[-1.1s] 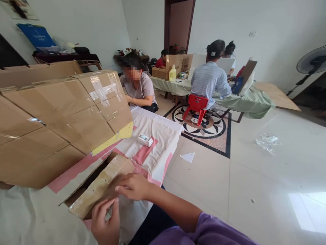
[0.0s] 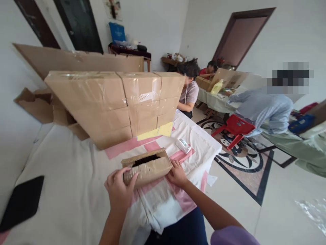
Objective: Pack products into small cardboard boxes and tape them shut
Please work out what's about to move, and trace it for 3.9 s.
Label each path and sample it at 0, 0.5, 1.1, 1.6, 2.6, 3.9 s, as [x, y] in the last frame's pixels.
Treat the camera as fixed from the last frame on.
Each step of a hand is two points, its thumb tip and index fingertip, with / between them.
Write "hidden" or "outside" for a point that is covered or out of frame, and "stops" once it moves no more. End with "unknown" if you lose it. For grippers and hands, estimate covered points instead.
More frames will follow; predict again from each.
small taped cardboard box: [147, 168] [149, 167] [142, 167] [142, 167] [145, 165] [183, 113]
left hand: [136, 172]/[129, 169] [138, 170]/[134, 160] [130, 169]/[128, 172] [133, 170]/[133, 173] [131, 162]/[129, 156] [146, 181]/[145, 174]
right hand: [168, 172]/[167, 170] [172, 157]/[170, 150] [156, 159]/[154, 149] [157, 159]/[155, 149] [159, 166]/[156, 149] [182, 120]/[193, 116]

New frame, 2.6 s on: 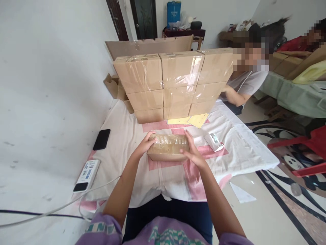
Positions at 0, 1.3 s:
small taped cardboard box: [168, 146] [226, 105]
left hand: [156, 138]/[156, 133] [166, 159]/[167, 153]
right hand: [178, 150]/[180, 134] [222, 113]/[241, 111]

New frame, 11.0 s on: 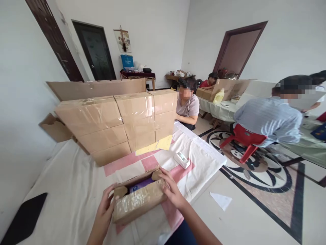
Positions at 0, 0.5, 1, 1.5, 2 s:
small cardboard box with flaps: [139, 196] [141, 195] [140, 189] [142, 185] [142, 185]
left hand: [115, 194]/[116, 184] [119, 201]/[123, 195] [136, 202]/[139, 189] [179, 177]/[178, 166] [185, 167]/[178, 155]
right hand: [162, 186]/[158, 175] [163, 184]/[162, 168] [190, 169]/[188, 166] [185, 158]/[184, 159] [184, 158]/[184, 161]

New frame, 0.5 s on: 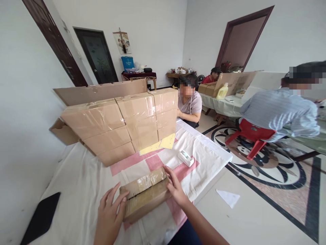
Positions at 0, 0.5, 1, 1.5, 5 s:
small cardboard box with flaps: [145, 193] [143, 188] [145, 185] stops
left hand: [125, 200]/[128, 194] [140, 200]/[143, 187] [182, 176]/[181, 165] [189, 166]/[181, 153] [190, 167]/[188, 158]
right hand: [167, 182]/[165, 167] [193, 167]/[191, 164] [189, 156]/[187, 157] [187, 156]/[188, 160] unknown

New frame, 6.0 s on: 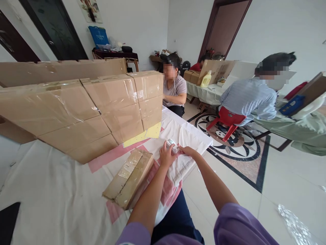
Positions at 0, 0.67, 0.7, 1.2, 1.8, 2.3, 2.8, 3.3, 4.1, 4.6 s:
small cardboard box with flaps: [129, 178] [129, 178] [129, 178] [129, 178] [129, 178] [120, 187] [119, 179] [119, 179] [114, 190] [115, 190]
left hand: [175, 154]/[174, 145] [177, 153]/[173, 143] [177, 153]/[173, 144] [175, 153]/[172, 143] [138, 197]/[141, 198] [96, 214]/[98, 222] [92, 211]/[89, 221] [91, 215]/[87, 215] [76, 212]/[74, 226] [88, 227]/[89, 227]
right hand: [177, 145]/[181, 155] [178, 151]/[178, 154] [178, 152]/[178, 154] [177, 154]/[177, 158] [146, 189]/[144, 188] [141, 168]/[134, 159] [139, 168]/[132, 164] [137, 170]/[131, 165] [134, 181]/[132, 170] [135, 179]/[133, 170]

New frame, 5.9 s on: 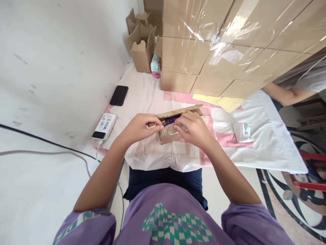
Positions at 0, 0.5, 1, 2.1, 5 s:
small cardboard box with flaps: [179, 124] [176, 122] [178, 121] [183, 121] [231, 85]
white, teal and pink soft pack: [156, 65] [156, 65] [156, 65] [156, 65] [148, 67]
left hand: [163, 127]/[161, 130] [159, 120]/[157, 124] [160, 122]/[160, 121] [160, 119]/[160, 121] [147, 87]/[146, 85]
right hand: [175, 125]/[174, 123] [174, 123]/[169, 116] [176, 117]/[170, 115] [180, 124]/[173, 118] [150, 82]/[152, 86]

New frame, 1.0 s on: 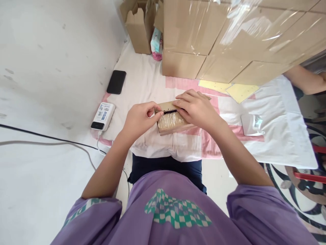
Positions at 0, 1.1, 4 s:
small cardboard box with flaps: [179, 114] [185, 114] [250, 67]
white, teal and pink soft pack: [156, 44] [156, 44] [147, 46]
left hand: [160, 114]/[159, 113] [160, 110]/[160, 113] [146, 71]/[146, 70]
right hand: [179, 108]/[172, 106] [183, 116]/[175, 109] [150, 65]/[152, 71]

